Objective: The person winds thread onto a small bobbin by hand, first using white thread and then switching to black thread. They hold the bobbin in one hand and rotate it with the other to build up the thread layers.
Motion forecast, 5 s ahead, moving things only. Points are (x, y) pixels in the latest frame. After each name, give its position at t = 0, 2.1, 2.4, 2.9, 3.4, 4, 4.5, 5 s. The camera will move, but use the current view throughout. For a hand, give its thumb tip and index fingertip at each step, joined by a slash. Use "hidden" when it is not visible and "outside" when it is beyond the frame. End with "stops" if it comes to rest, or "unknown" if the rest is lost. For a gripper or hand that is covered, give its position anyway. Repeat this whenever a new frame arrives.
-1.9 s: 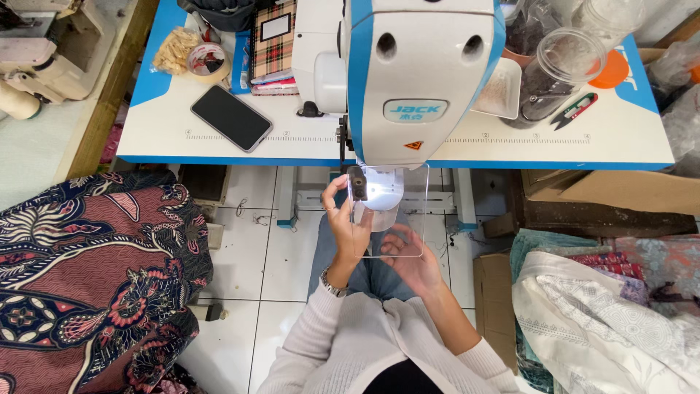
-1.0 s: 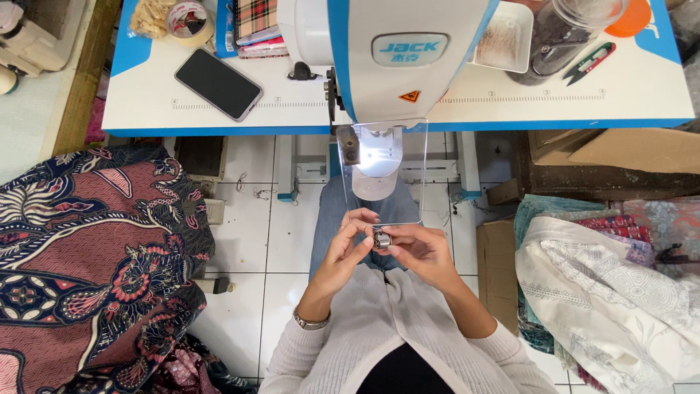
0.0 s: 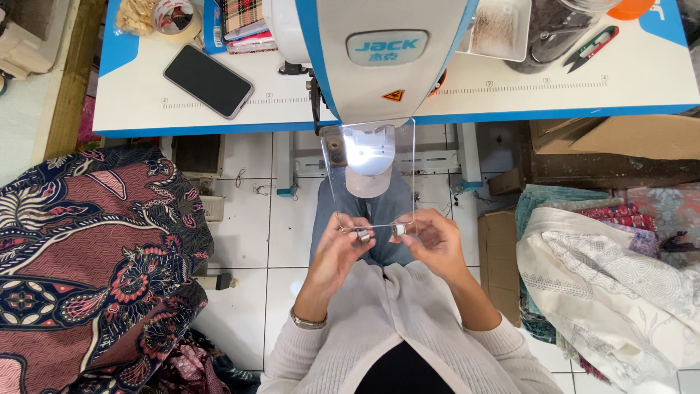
bobbin with white thread over black: (400, 229) (349, 229) (365, 227) (369, 228) (371, 230) (372, 230) stops
loose white thread: hidden (456, 235) (386, 232) (378, 236) (379, 238) (379, 240) (387, 236) (395, 232)
left hand: (354, 233)/(350, 228) (350, 233)/(345, 222) (364, 233)/(360, 222) (369, 234)/(363, 223) (370, 235)/(363, 226) (372, 236)/(366, 224) stops

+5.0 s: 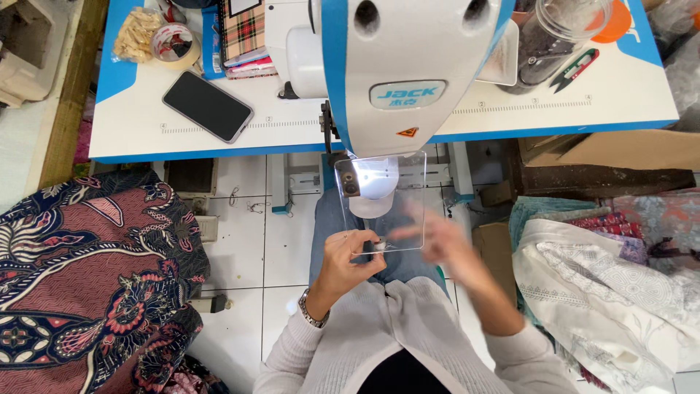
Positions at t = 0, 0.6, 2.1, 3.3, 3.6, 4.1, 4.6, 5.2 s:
bobbin with white thread over black: (380, 245) (378, 243) (377, 242) (385, 247) (381, 244) (382, 239) (385, 236) (394, 241)
loose white thread: (397, 245) hidden (480, 199) (416, 249) (482, 251) (616, 262) (592, 243) (422, 267)
left hand: (379, 250)/(374, 238) (381, 251)/(374, 238) (378, 248)/(372, 236) (386, 253)/(379, 240) (381, 250)/(375, 237) (380, 244)/(377, 234) (384, 239)/(382, 232) (394, 244)/(392, 239)
right hand: (458, 233)/(435, 215) (408, 246)/(399, 252) (499, 234)/(483, 210) (485, 244)/(452, 222) (508, 246)/(495, 266) (668, 261)/(643, 257) (580, 256)/(585, 238) (434, 262)/(436, 273)

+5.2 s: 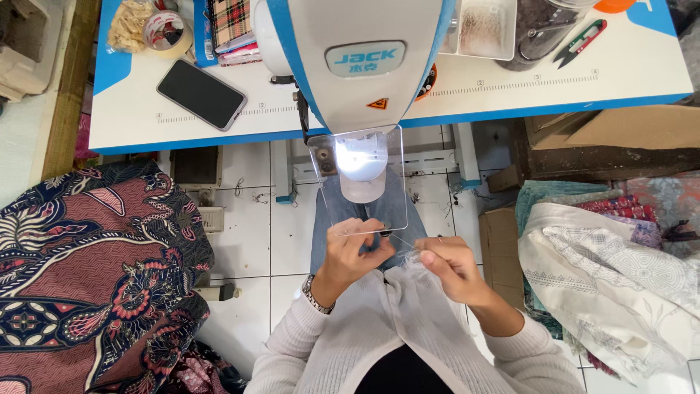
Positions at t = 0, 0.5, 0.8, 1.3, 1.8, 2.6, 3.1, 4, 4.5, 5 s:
metal bobbin case: hidden hidden (321, 232) (335, 248) (342, 253) hidden hidden hidden hidden hidden
bobbin with white thread over black: (384, 232) (379, 233) (339, 217) (359, 241) (366, 248) (365, 243) (369, 235) (283, 217) (206, 152) hidden
loose white thread: (413, 257) (397, 273) (529, 287) (484, 247) (459, 231) hidden hidden hidden hidden hidden
left hand: (385, 235)/(381, 230) (386, 237)/(376, 225) (343, 219)/(334, 209) (362, 241)/(350, 232) (368, 252)/(358, 240) (364, 250)/(366, 237) (362, 238)/(369, 230) (282, 223)/(280, 214) (214, 159)/(195, 139) outside
right hand: (425, 252)/(429, 263) (418, 277)/(420, 289) (550, 278)/(529, 290) (473, 237)/(485, 230) (446, 229)/(451, 223) (376, 254)/(383, 242) (399, 227)/(406, 227) outside unknown

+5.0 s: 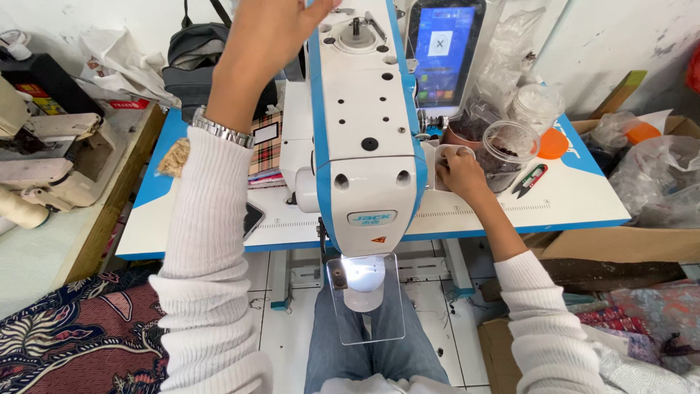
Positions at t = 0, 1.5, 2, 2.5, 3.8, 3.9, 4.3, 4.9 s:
left hand: (329, 1)/outside (329, 26)/(358, 12) (353, 63)/(348, 34) (363, 45)/(346, 43) unknown
right hand: (438, 165)/(445, 152) outside outside outside (446, 71)/(450, 66) (467, 162)/(468, 154) (444, 326)/(446, 323) (453, 245)/(446, 233)

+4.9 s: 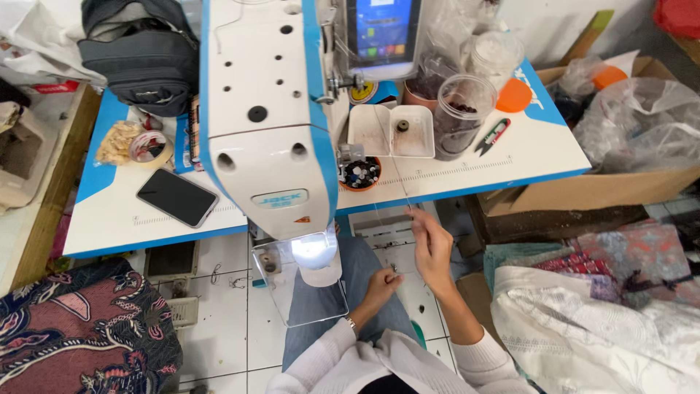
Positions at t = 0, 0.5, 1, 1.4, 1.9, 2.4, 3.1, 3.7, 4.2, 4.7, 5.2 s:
metal bobbin case: hidden hidden hidden hidden hidden (403, 226) (405, 226) (406, 228) (385, 248) (375, 278) (377, 277)
red and green thread snips: (493, 136) (493, 136) (495, 140) (496, 185) (421, 228) (459, 257) (473, 302) (452, 248) (442, 197) (421, 162) (421, 162)
black thread strand: (398, 175) (390, 179) (383, 182) (379, 184) (385, 191) (402, 191) (403, 190) (408, 193) hidden hidden hidden
left hand: (406, 273)/(392, 277) (398, 285)/(400, 288) (387, 248)/(380, 236) (393, 209)/(391, 206) (399, 214)/(401, 215) (423, 222)/(420, 223) (424, 222)/(421, 224) (427, 224)/(423, 225) (406, 235)/(409, 236) (398, 263)/(402, 265) (385, 267)/(383, 260)
right hand: (410, 226)/(402, 214) (455, 265)/(444, 254) (492, 146)/(483, 132) (494, 192)/(490, 179) (408, 224)/(402, 237) (441, 257)/(452, 250) (457, 323)/(469, 291) (436, 252)/(447, 248) (431, 206)/(440, 193) (400, 173)/(401, 173) (400, 138)/(403, 127)

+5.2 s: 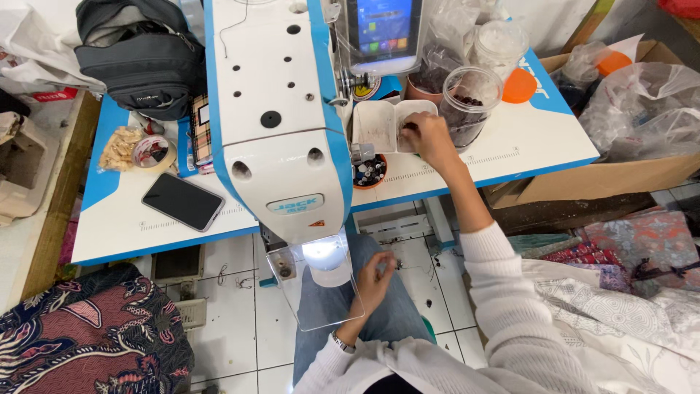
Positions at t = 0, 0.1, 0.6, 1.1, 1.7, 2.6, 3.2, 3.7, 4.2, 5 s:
bobbin with black thread: (410, 128) (412, 146) (419, 260) (415, 264) (410, 263) (417, 276) (413, 266) (419, 263) (415, 269) (418, 270)
left hand: (395, 266)/(393, 258) (400, 273)/(395, 257) (419, 264)/(417, 246) (412, 270)/(408, 257) (406, 269)/(404, 256) (415, 286)/(411, 269) (406, 273)/(406, 253) (414, 275)/(414, 258) stops
right hand: (405, 135)/(407, 124) (413, 153)/(418, 141) (431, 258)/(433, 243) (415, 272)/(420, 259) (419, 263)/(423, 251) (450, 263)/(446, 263) (441, 261)/(437, 256) (428, 267)/(433, 265) (439, 257)/(432, 265) (449, 271)/(438, 282)

